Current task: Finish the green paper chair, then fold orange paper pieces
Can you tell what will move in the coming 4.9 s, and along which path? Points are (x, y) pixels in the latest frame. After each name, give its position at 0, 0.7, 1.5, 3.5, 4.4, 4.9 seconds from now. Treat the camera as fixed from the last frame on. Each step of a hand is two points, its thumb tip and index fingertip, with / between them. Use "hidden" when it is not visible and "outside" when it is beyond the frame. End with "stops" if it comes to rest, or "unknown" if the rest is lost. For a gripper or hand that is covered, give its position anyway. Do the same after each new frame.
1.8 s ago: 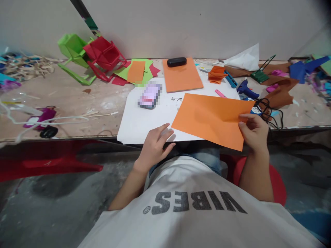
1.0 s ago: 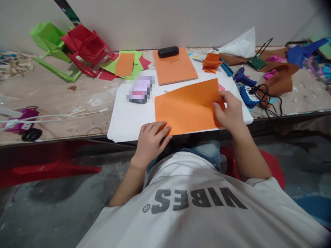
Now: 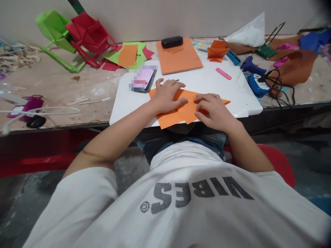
left hand: (185, 99)/(185, 89) (185, 97)/(186, 89) (185, 100)/(190, 91) (188, 106)/(192, 92) stops
right hand: (196, 112)/(196, 113) (187, 105)/(184, 95) (199, 101)/(198, 93) (213, 162)/(215, 161) unknown

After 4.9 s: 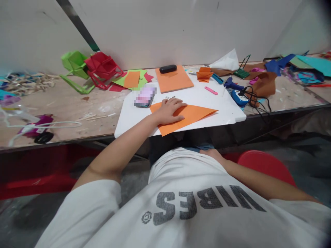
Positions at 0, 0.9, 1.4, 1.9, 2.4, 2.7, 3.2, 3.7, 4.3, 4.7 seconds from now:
right hand: (200, 159)/(205, 160) (213, 175)/(208, 166) (200, 157)/(204, 158) unknown

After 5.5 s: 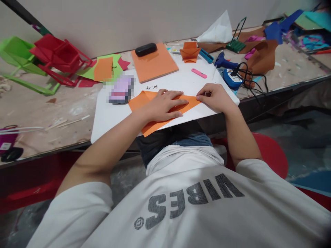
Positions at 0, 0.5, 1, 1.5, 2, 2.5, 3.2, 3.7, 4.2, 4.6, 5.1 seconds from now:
left hand: (184, 114)/(187, 103) (182, 114)/(187, 105) (182, 116)/(187, 106) (182, 116)/(187, 105) (182, 115)/(186, 106) (183, 116)/(187, 107) (182, 115)/(187, 107) (182, 115)/(186, 106) (182, 115)/(186, 106) (182, 115)/(187, 106) (178, 108)/(187, 106)
right hand: (197, 98)/(196, 98) (198, 99)/(199, 98) (197, 99)/(200, 99) (200, 100)/(203, 97) (200, 100)/(203, 96) (204, 100)/(205, 97) (203, 101)/(198, 99) (207, 99)/(201, 100) (214, 101)/(206, 102) (200, 107)/(193, 103) (191, 114)/(185, 111)

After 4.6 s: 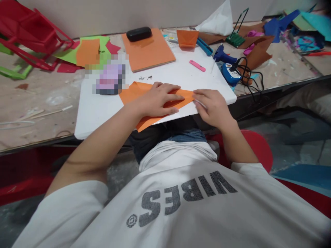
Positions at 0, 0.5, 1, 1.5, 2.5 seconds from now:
left hand: (178, 110)/(183, 101) (174, 103)/(183, 101) (171, 100)/(183, 98) (171, 104)/(178, 93) (160, 102)/(151, 84)
right hand: (197, 103)/(190, 98) (188, 110)/(182, 106) stops

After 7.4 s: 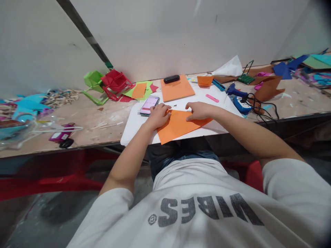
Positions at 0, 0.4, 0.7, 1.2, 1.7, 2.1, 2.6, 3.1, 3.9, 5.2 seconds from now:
orange paper sheet: (181, 124) (179, 103) (179, 112) (182, 122) (188, 122) (188, 127) (186, 121) (188, 122) (188, 122) (181, 122)
left hand: (168, 113)/(171, 108) (159, 100)/(154, 92) (164, 124)/(151, 111) (168, 126)/(164, 120) unknown
right hand: (187, 118)/(187, 109) (197, 96)/(197, 96) (201, 130)/(201, 135) (193, 128)/(193, 119) (186, 109)/(184, 101) (180, 119)/(171, 109) (180, 108)/(183, 105) (187, 111)/(190, 110) (196, 117)/(195, 121) (181, 139)/(173, 117)

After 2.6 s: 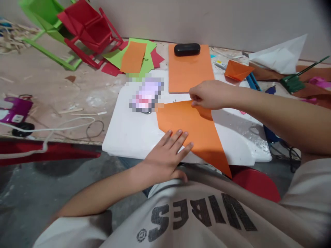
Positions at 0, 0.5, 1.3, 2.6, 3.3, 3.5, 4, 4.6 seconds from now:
orange paper sheet: (194, 131) (196, 130) (198, 138) (189, 136) stops
left hand: (187, 180)/(193, 145) (206, 175)/(220, 167) (175, 149)/(180, 132) (182, 152)/(178, 140) (189, 165)/(175, 132) (190, 166)/(175, 132) (191, 165)/(176, 132) (202, 177)/(184, 133)
right hand: (190, 107)/(195, 104) (199, 113)/(202, 112) (211, 133)/(207, 137) (184, 161)/(180, 128) (183, 165)/(180, 130) (184, 165)/(180, 130) (183, 166)/(179, 129) (185, 166)/(181, 127)

